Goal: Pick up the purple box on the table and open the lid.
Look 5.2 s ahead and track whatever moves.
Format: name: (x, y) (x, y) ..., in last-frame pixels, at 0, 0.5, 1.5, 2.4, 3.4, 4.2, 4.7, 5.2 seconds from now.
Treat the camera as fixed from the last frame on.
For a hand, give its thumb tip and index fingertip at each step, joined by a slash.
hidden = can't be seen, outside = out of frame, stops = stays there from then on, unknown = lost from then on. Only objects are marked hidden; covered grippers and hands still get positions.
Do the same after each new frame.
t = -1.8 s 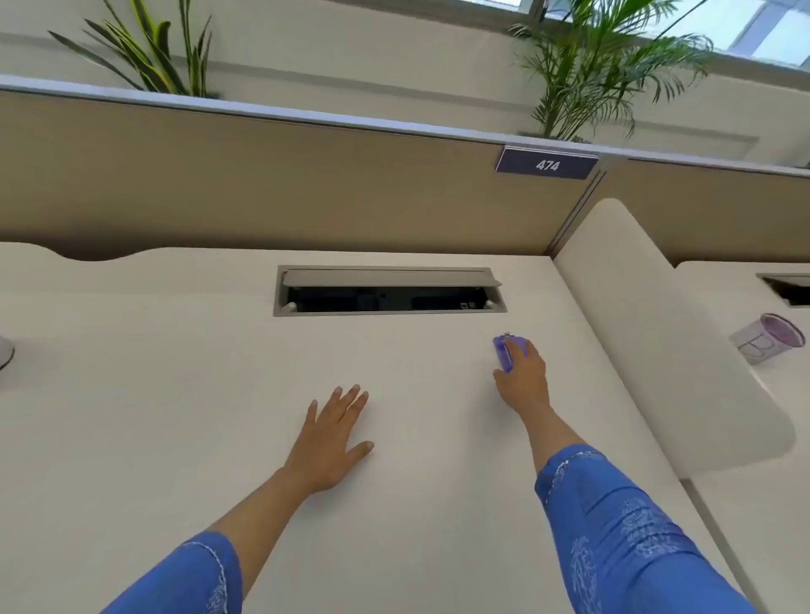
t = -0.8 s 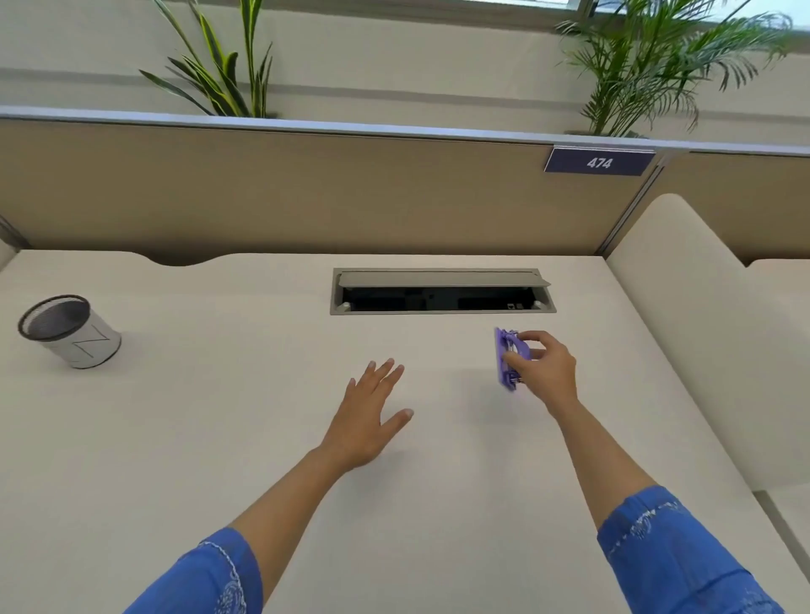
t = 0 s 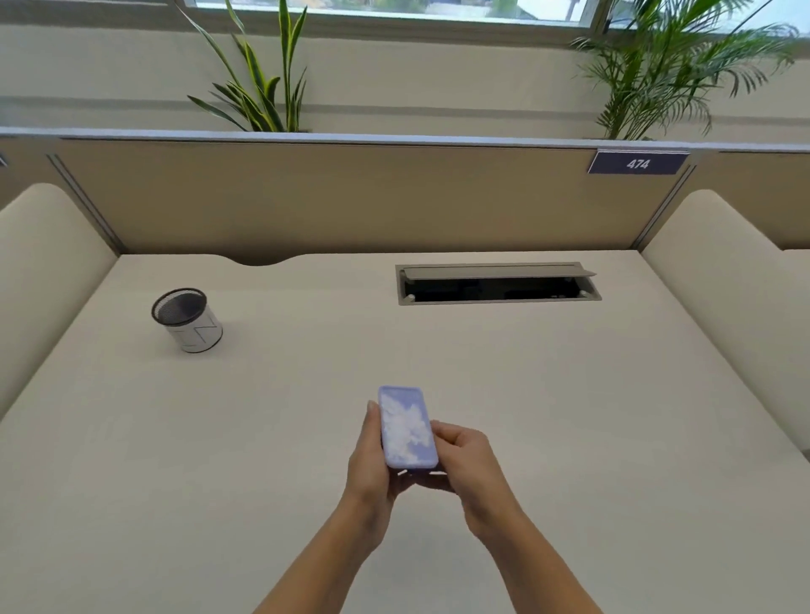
purple box (hole punch): (408, 429) (376, 428) (385, 450) (401, 459) (398, 459) (377, 446) stops
translucent plastic lid: (408, 427) (375, 427) (384, 450) (401, 460) (398, 461) (375, 447) (375, 448) (389, 419)
white paper debris: (405, 432) (373, 431) (383, 449) (400, 459) (397, 462) (376, 453) stops
left hand: (381, 401)/(422, 416) (359, 398)/(394, 404) (367, 410)/(401, 418) (385, 422)/(416, 431) (364, 408)/(413, 421) (354, 405)/(400, 419) (360, 411)/(395, 421) (359, 411)/(395, 410)
right hand: (412, 435)/(396, 437) (414, 409)/(405, 409) (387, 401)/(386, 401) (376, 413)/(376, 410) (383, 398)/(376, 403) (400, 490)/(392, 469) (407, 486)/(400, 470) (426, 449)/(426, 435)

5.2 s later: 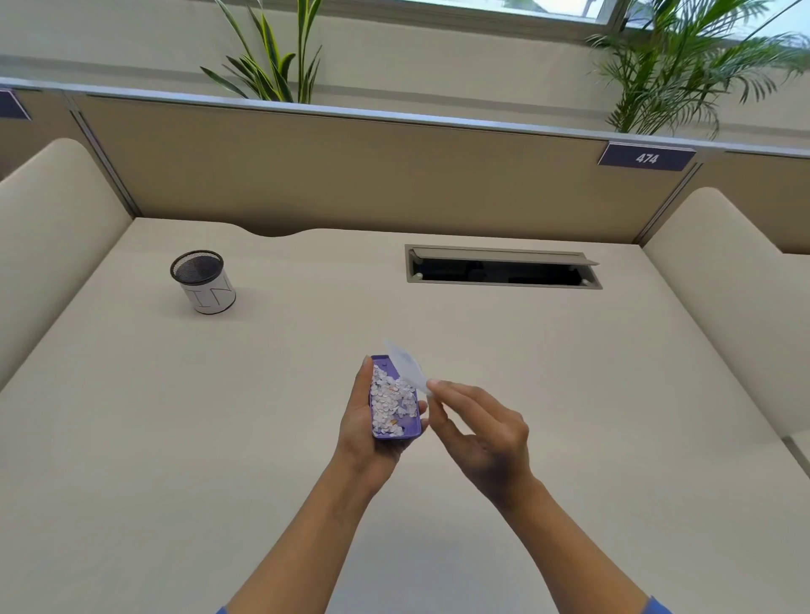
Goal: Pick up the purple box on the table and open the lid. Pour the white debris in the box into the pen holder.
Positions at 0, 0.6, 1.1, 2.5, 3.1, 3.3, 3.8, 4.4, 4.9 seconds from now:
purple box (hole punch): (395, 398) (379, 396) (353, 412) (257, 341) (169, 255) (163, 239) stops
translucent plastic lid: (408, 367) (440, 320) (420, 416) (388, 408) hidden hidden hidden hidden hidden
white paper debris: (392, 400) (376, 398) (351, 416) (255, 344) (170, 259) (164, 242) (169, 248) (179, 256) (175, 253)
left hand: (376, 363)/(409, 365) (363, 363)/(392, 371) (336, 381)/(367, 387) (221, 312)/(267, 313) (120, 228)/(175, 241) (113, 215)/(161, 229) (122, 217)/(158, 231) (129, 223)/(165, 235) (129, 221)/(163, 230)
right hand: (440, 395)/(441, 384) (480, 318)/(478, 310) (434, 392)/(435, 391) (254, 372)/(238, 302) (176, 275)/(168, 218) (179, 249)/(176, 211) (184, 236)/(158, 216) (196, 252)/(186, 248) (189, 246)/(181, 242)

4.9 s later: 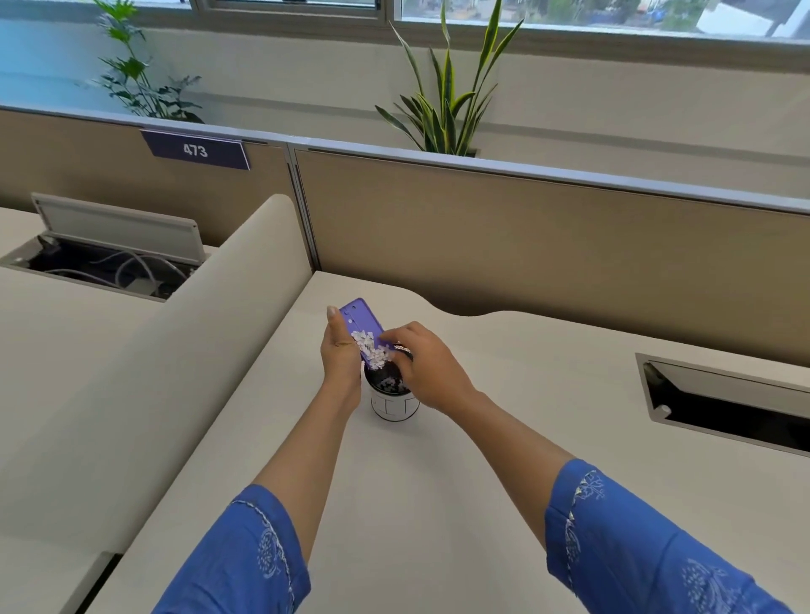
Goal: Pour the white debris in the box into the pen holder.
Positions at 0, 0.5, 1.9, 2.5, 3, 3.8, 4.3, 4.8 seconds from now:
purple box (hole punch): (366, 333) (369, 331) (374, 333) (372, 329) (367, 328) (372, 329) (372, 332) (383, 329)
white paper debris: (372, 349) (373, 346) (379, 355) (384, 359) (386, 355) (386, 372) (391, 358) (396, 369)
left hand: (333, 307)/(363, 317) (335, 308)/(361, 316) (344, 306)/(371, 315) (340, 302)/(369, 314) (337, 301)/(364, 313) (343, 304)/(366, 312) (345, 303)/(364, 318) (370, 304)/(380, 316)
right hand: (394, 347)/(383, 338) (378, 353)/(390, 341) (394, 338)/(380, 321) (408, 346)/(385, 330) (418, 378)/(380, 357) (403, 370)/(385, 346) (407, 383)/(390, 360) (416, 362)/(400, 336)

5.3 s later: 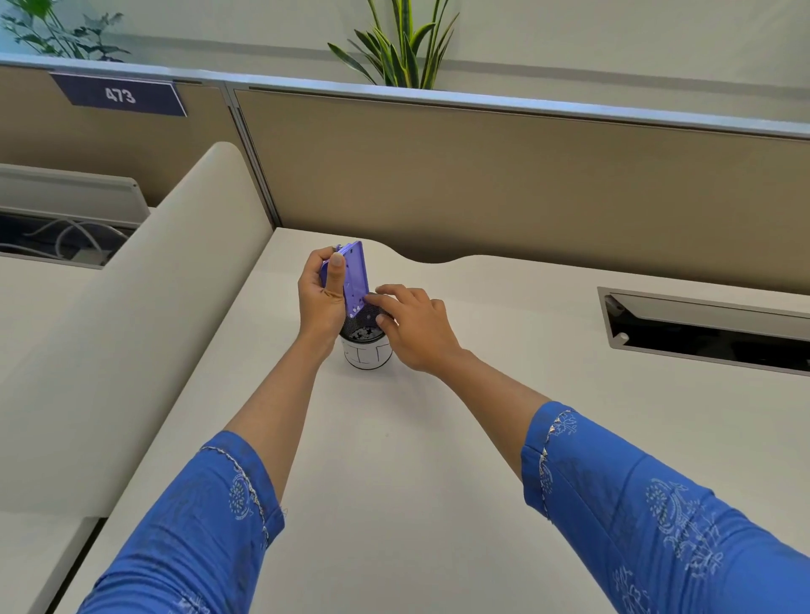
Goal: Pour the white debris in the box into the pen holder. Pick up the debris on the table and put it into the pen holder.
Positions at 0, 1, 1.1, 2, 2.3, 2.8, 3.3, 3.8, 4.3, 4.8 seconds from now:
purple box (hole punch): (351, 277) (363, 269) (364, 270) (363, 271) (366, 275) (343, 274) (300, 365) (310, 422) (315, 425) (321, 429)
left hand: (336, 254)/(344, 257) (366, 257)/(362, 245) (368, 259)/(363, 247) (367, 255)/(364, 248) (370, 260)/(366, 252) (312, 249)/(333, 262) (258, 344)/(292, 346) (269, 399)/(304, 401) (275, 403)/(310, 404) (278, 408)/(314, 409)
right hand: (383, 311)/(369, 293) (374, 314)/(360, 300) (376, 316)/(362, 301) (385, 309)/(373, 293) (386, 307)/(372, 292) (407, 311)/(395, 298) (400, 398)/(381, 384) (397, 402)/(357, 381) (410, 418)/(393, 404) (384, 429)/(385, 422)

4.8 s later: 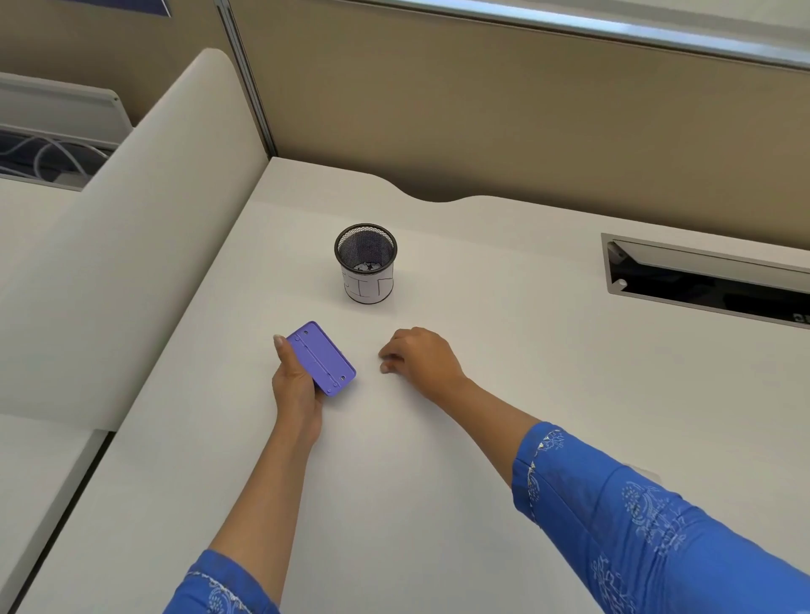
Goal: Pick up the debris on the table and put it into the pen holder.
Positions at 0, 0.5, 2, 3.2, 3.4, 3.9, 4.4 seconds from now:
right hand: (384, 360)/(384, 354) (391, 351)/(385, 356) (357, 243)/(358, 247) (405, 352)/(390, 347) (394, 358)/(387, 345) (385, 342)/(383, 350) (384, 336)/(389, 337)

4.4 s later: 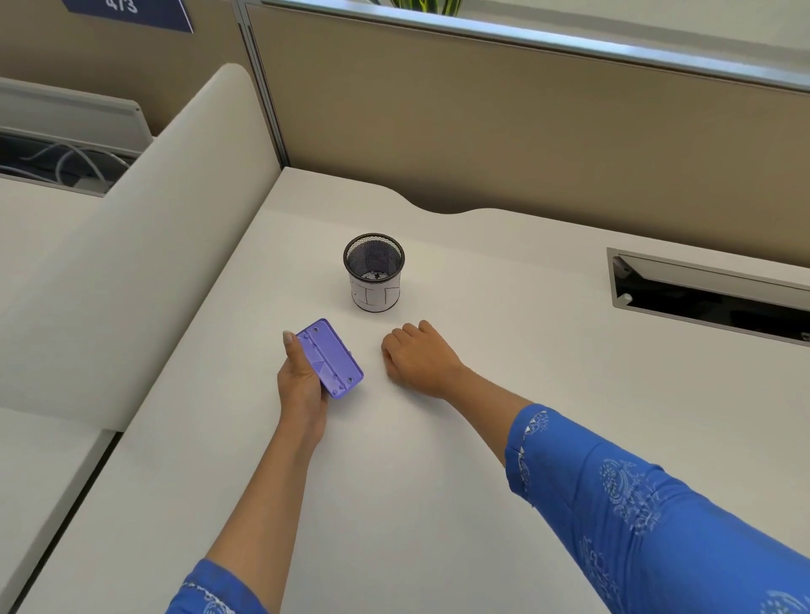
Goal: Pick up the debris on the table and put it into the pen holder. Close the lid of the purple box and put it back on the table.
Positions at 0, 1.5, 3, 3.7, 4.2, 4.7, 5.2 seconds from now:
purple box (hole punch): (329, 358) (303, 354) (467, 469) (569, 524) (728, 579) (750, 570) (734, 575)
translucent plastic lid: hidden (642, 499) (662, 543) (709, 573) outside outside outside
left hand: (291, 329)/(326, 334) (263, 331)/(298, 334) (437, 434)/(462, 444) (539, 485)/(561, 487) (714, 529)/(726, 518) (722, 514)/(737, 514) (702, 522)/(729, 516)
right hand: (390, 344)/(395, 345) (381, 391)/(389, 345) (607, 548)/(646, 512) (714, 569)/(687, 548) (796, 593)/(774, 562) outside (799, 585)/(796, 593)

